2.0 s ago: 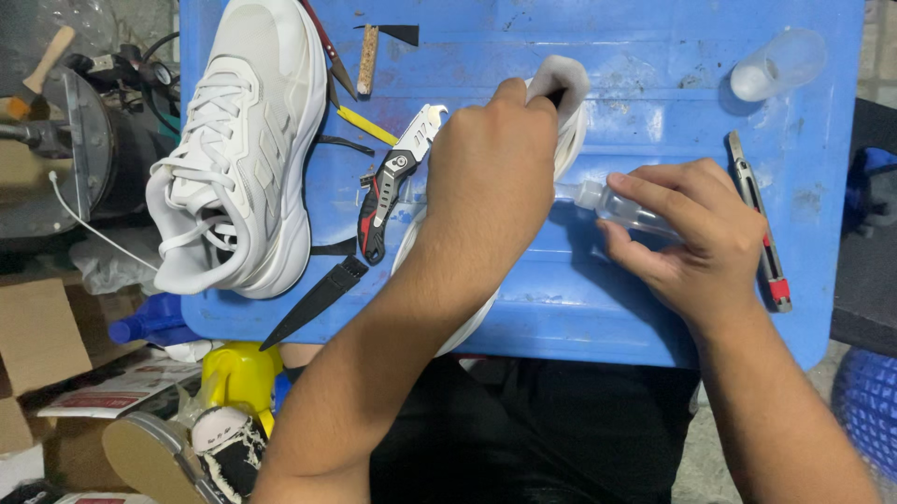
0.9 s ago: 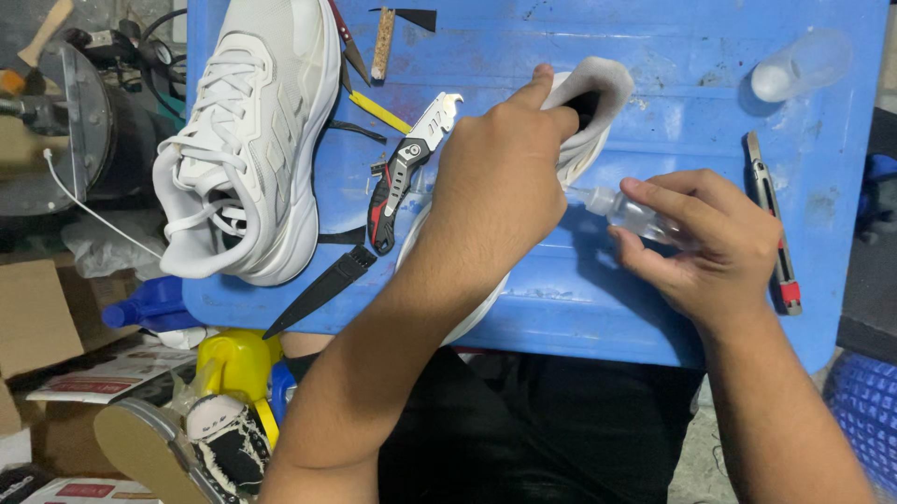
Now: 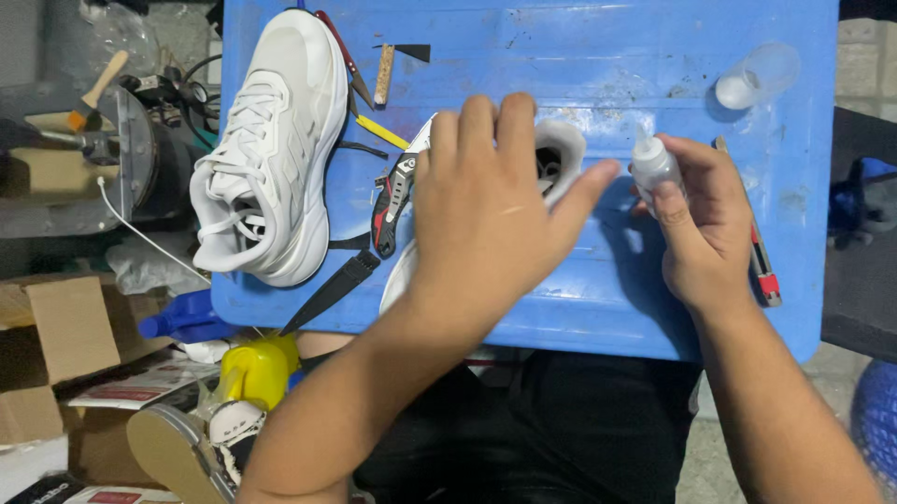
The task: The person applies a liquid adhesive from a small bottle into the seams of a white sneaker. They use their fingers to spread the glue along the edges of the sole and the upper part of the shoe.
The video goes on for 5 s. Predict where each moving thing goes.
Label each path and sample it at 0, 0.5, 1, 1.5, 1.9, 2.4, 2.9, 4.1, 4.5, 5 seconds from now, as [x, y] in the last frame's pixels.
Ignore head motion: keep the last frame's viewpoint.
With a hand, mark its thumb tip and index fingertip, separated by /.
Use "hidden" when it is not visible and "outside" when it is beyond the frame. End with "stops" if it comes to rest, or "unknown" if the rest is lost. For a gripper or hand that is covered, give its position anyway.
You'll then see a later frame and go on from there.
white sneaker: [484, 217] [499, 225] [546, 162] [561, 152] [566, 155] [577, 157] [532, 183] [493, 203] [495, 207] [494, 214]
small clear glue bottle with nozzle: [655, 171] [714, 211] [772, 234] [711, 242] [711, 253] [727, 233] [702, 226] [707, 236] [685, 246] [682, 246]
red and black folding utility knife: [394, 196] [394, 196] [394, 196] [402, 154] [385, 120] [454, 8] [446, 23] stops
left hand: [605, 172]/[525, 122] [655, 216]/[609, 162] [667, 236]/[680, 173] [409, 188]/[384, 141] [392, 148]/[357, 130] [459, 11]/outside [424, 242]/[411, 227] [621, 223]/[604, 146] [628, 188]/[610, 147] [622, 178]/[608, 153]
right hand: [659, 188]/[664, 153] [712, 226]/[715, 190] [760, 249]/[761, 211] [709, 245]/[698, 226] [657, 259]/[696, 228] [627, 238]/[713, 206] [615, 249]/[680, 203] [673, 258]/[717, 210] [658, 260]/[686, 216] [654, 253]/[690, 217]

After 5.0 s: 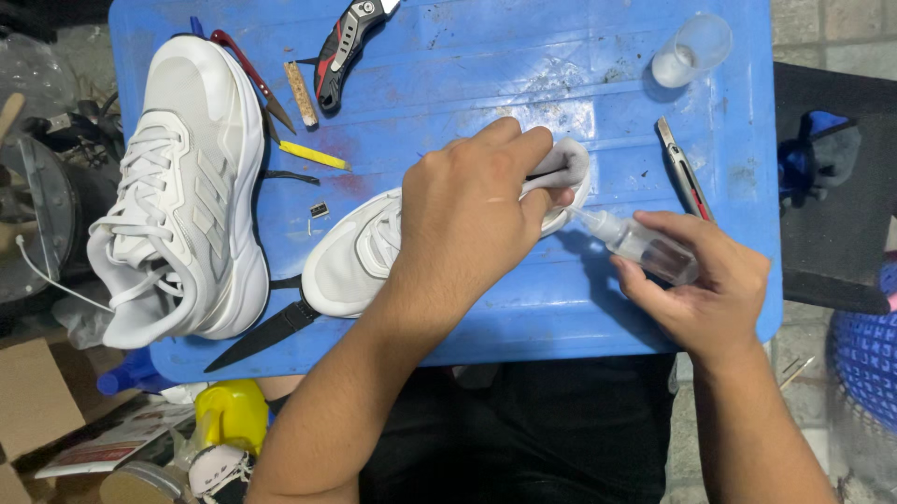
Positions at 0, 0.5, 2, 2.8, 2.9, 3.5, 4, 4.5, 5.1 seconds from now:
white sneaker: [446, 231] [446, 233] [431, 240] [428, 235] [429, 234] [431, 226] [434, 221] stops
small clear glue bottle with nozzle: [642, 245] [641, 246] [649, 246] [648, 244] [649, 243] [660, 244] [646, 261] [642, 268] [645, 272]
left hand: [566, 188]/[548, 163] [544, 181]/[548, 161] [584, 210]/[539, 204] [573, 222]/[538, 207] [572, 223]/[544, 199] [573, 285]/[598, 219] [569, 276]/[552, 252] [558, 267]/[542, 251] [558, 264]/[519, 234]
right hand: [615, 255]/[647, 214] [615, 256]/[645, 216] [628, 262]/[650, 220] [635, 258]/[649, 216] [634, 256]/[648, 216] [639, 259]/[658, 216] [634, 278]/[645, 235] [629, 284]/[639, 245] [630, 288]/[642, 248]

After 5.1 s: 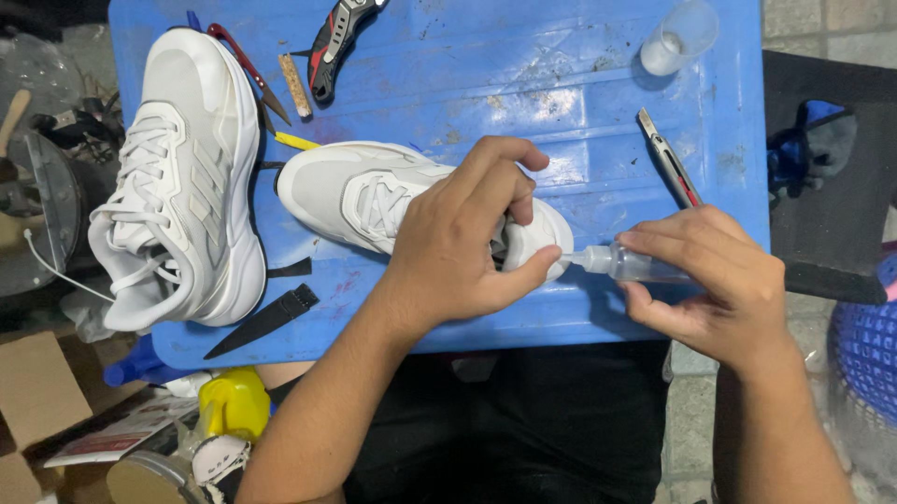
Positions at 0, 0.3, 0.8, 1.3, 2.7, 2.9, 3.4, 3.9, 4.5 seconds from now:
white sneaker: [421, 210] [409, 230] [413, 220] [413, 213] stops
small clear glue bottle with nozzle: [634, 263] [647, 259] [646, 213] [631, 219] [625, 216] [623, 209] [625, 215] [622, 225] [646, 237]
left hand: [545, 255]/[507, 224] [593, 243]/[504, 218] [566, 207]/[528, 210] [541, 207]/[509, 202] [512, 199]/[503, 202] [513, 201]/[501, 210] [510, 202]/[501, 210] [511, 202]/[500, 213] [564, 241]/[507, 194]
right hand: [619, 280]/[631, 239] [629, 273]/[650, 231] [633, 233]/[655, 187] [626, 234]/[630, 192] [618, 236]/[627, 194] [611, 225]/[616, 184] [623, 235]/[626, 194] [620, 240]/[622, 201] [628, 252]/[660, 212]

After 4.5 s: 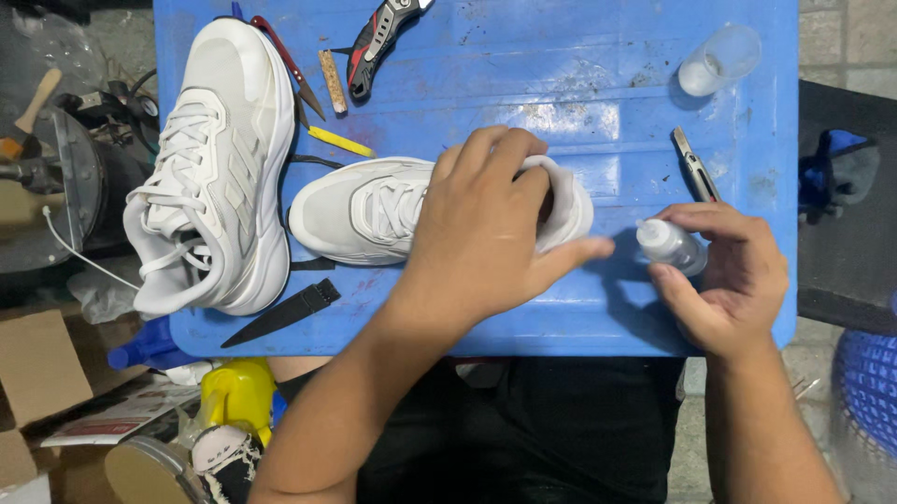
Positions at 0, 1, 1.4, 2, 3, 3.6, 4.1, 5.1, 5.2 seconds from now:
white sneaker: [437, 210] [462, 210] [449, 255] [467, 259] [437, 228] [451, 224] stops
small clear glue bottle with nozzle: [673, 246] [647, 242] [647, 242] [647, 242] [647, 242] [650, 240] [541, 242] [534, 255] [534, 253]
left hand: [592, 246]/[537, 197] [521, 152]/[469, 133] [488, 273]/[412, 195] [474, 248]/[448, 214] [454, 202]/[396, 158] [471, 211]/[413, 169] [465, 209]/[419, 161] [464, 215]/[409, 159] [463, 215]/[408, 159]
right hand: [650, 261]/[685, 224] [606, 359]/[660, 315] [509, 204]/[496, 154] [507, 238]/[502, 172] [525, 302]/[523, 237] [621, 243]/[654, 208] [539, 266]/[544, 212] [538, 264]/[533, 222] [538, 266]/[534, 222]

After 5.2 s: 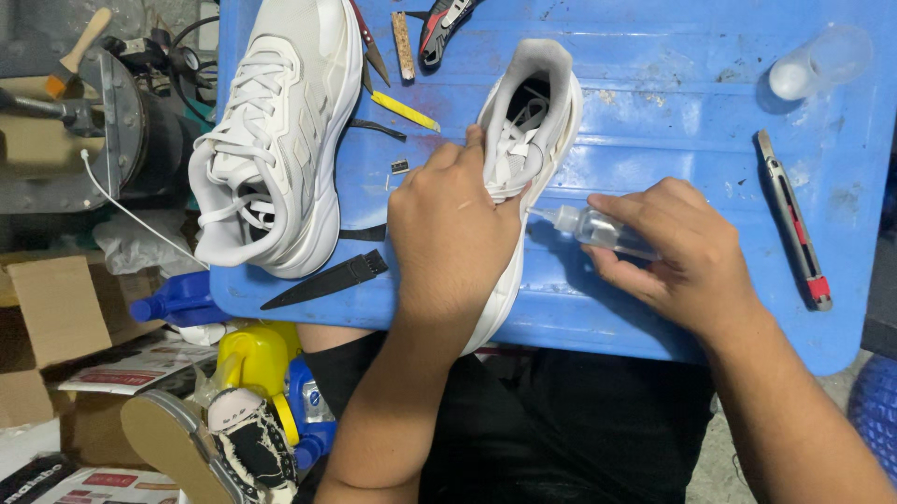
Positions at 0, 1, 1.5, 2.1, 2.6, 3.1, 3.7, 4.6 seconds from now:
white sneaker: [505, 193] [509, 193] [524, 190] [544, 179] [544, 167] [546, 171] [548, 141] [545, 130]
small clear glue bottle with nozzle: [604, 230] [604, 238] [653, 252] [624, 273] [624, 273] [624, 273] [624, 273] [616, 211]
left hand: [521, 188]/[472, 124] [515, 188]/[475, 121] [533, 245]/[478, 144] [538, 240]/[511, 131] [534, 209]/[515, 117] [516, 197]/[512, 131] [544, 185]/[495, 139] [539, 170]/[501, 130]
right hand: [592, 249]/[596, 202] [594, 261]/[594, 211] [640, 277]/[670, 226] [745, 242]/[748, 208] [549, 211]/[558, 131] [533, 208]/[537, 148] [742, 221]/[748, 149] [596, 237]/[605, 179]

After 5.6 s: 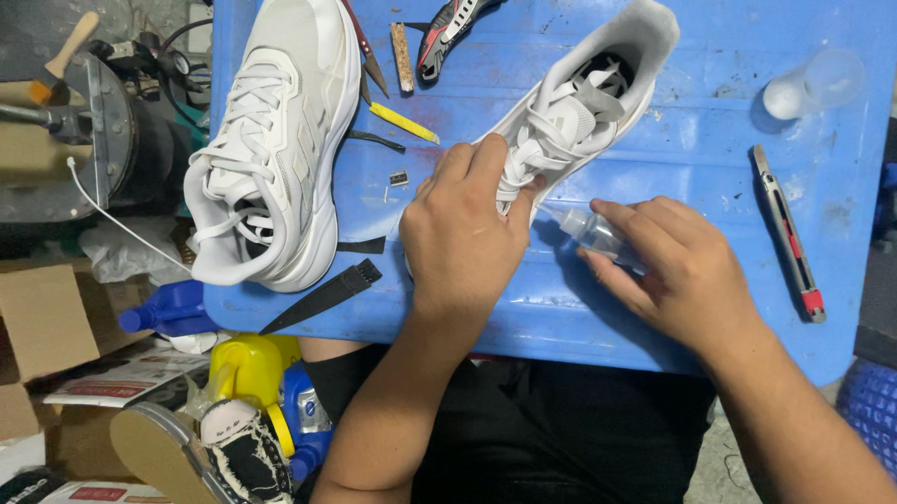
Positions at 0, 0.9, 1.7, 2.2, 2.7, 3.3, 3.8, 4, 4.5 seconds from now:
white sneaker: [540, 151] [535, 154] [562, 176] [548, 163] [555, 152] [553, 149] [565, 145] [569, 143] [570, 134]
small clear glue bottle with nozzle: [605, 237] [605, 235] [584, 283] [584, 283] [584, 283] [584, 283] [584, 283] [581, 284] [632, 227]
left hand: [529, 189]/[499, 159] [525, 190]/[498, 161] [524, 238]/[515, 131] [521, 214]/[481, 131] [504, 195]/[483, 126] [494, 194]/[481, 124] [539, 224]/[490, 131] [555, 210]/[511, 108] [550, 190]/[517, 120]
right hand: [589, 256]/[598, 201] [588, 256]/[597, 201] [672, 305]/[667, 226] [530, 221]/[508, 114] [545, 160]/[522, 119] [555, 165]/[513, 110] [595, 325]/[613, 243] [583, 313]/[590, 258] [609, 247]/[623, 193]

